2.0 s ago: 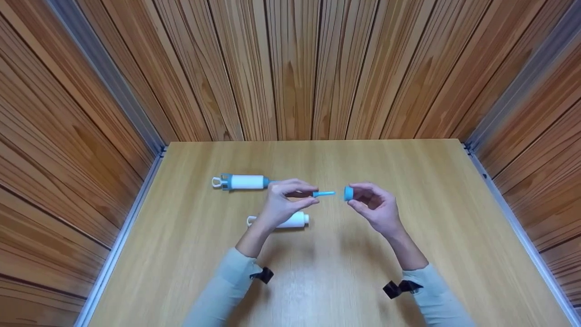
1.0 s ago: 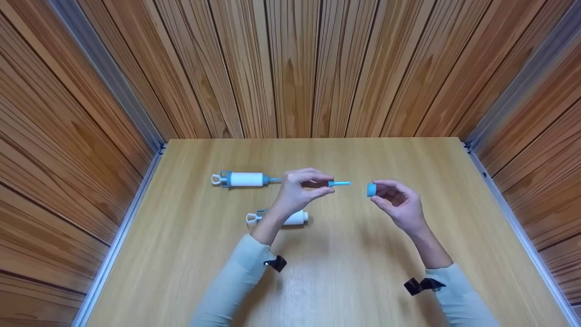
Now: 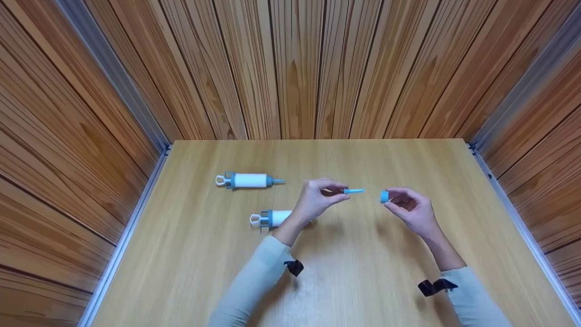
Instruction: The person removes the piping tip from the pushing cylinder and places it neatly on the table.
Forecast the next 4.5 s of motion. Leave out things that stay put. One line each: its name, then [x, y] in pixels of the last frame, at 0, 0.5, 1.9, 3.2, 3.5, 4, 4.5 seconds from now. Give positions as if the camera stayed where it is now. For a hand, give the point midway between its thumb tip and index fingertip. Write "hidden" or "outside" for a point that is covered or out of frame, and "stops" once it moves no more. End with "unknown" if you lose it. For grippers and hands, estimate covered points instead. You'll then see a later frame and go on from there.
blue piping tip: [352, 191] [355, 201] [358, 219] stops
blue screw ring: [384, 196] [387, 204] [394, 215] stops
left hand: [352, 192] [357, 202] [359, 219] [359, 222] [359, 221] [359, 213] [351, 202]
right hand: [391, 200] [394, 206] [400, 217] [398, 217] [398, 215] [401, 211] [402, 202]

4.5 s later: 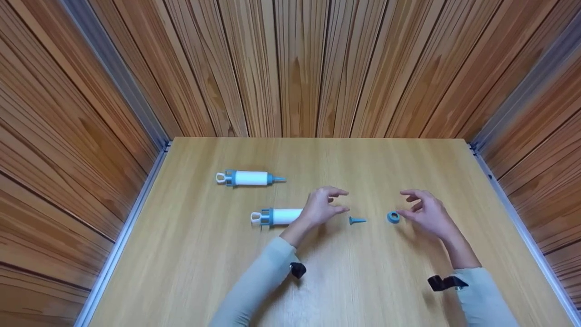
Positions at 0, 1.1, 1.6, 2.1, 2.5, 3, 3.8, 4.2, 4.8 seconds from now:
left hand: [352, 201] [321, 185] [302, 181] [285, 177] [272, 177] [265, 179] [260, 184] stops
right hand: [403, 202] [367, 196] [349, 195] [341, 193] [341, 192] [345, 193] [349, 191] stops

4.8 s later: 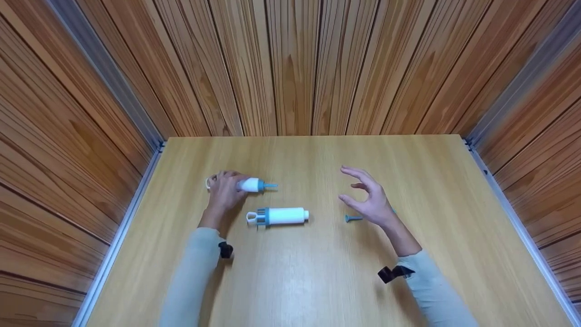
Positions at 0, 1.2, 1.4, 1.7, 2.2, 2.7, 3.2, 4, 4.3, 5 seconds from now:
white pushing cylinder with plunger: [239, 184] [245, 185] [247, 186] [253, 187] [262, 188] [269, 185] [278, 185] [290, 194] [294, 197] [299, 200]
blue piping tip with collar: [264, 186] [272, 187] [276, 187] [281, 187] [290, 188] [298, 184] [308, 185] [321, 197] [325, 198] [330, 201]
left hand: [254, 184] [260, 186] [263, 187] [268, 188] [277, 189] [284, 186] [293, 186] [306, 197] [309, 199] [313, 202]
right hand: [346, 185] [348, 186] [347, 187] [347, 188] [347, 190] [341, 189] [336, 188] [330, 198] stops

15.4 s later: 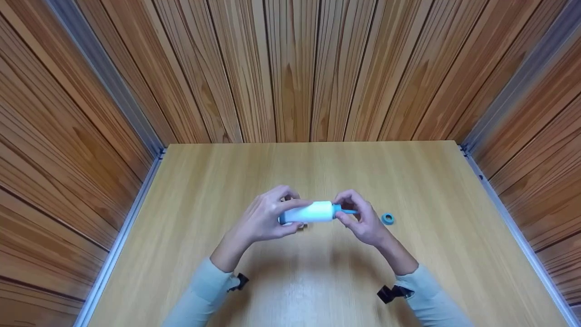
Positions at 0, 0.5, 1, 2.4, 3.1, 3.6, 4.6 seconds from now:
white pushing cylinder with plunger: [308, 212] [308, 212] [308, 212] [307, 212] [304, 211] [299, 210] [290, 224]
left hand: [312, 216] [312, 215] [312, 215] [312, 215] [309, 214] [303, 213] [295, 226]

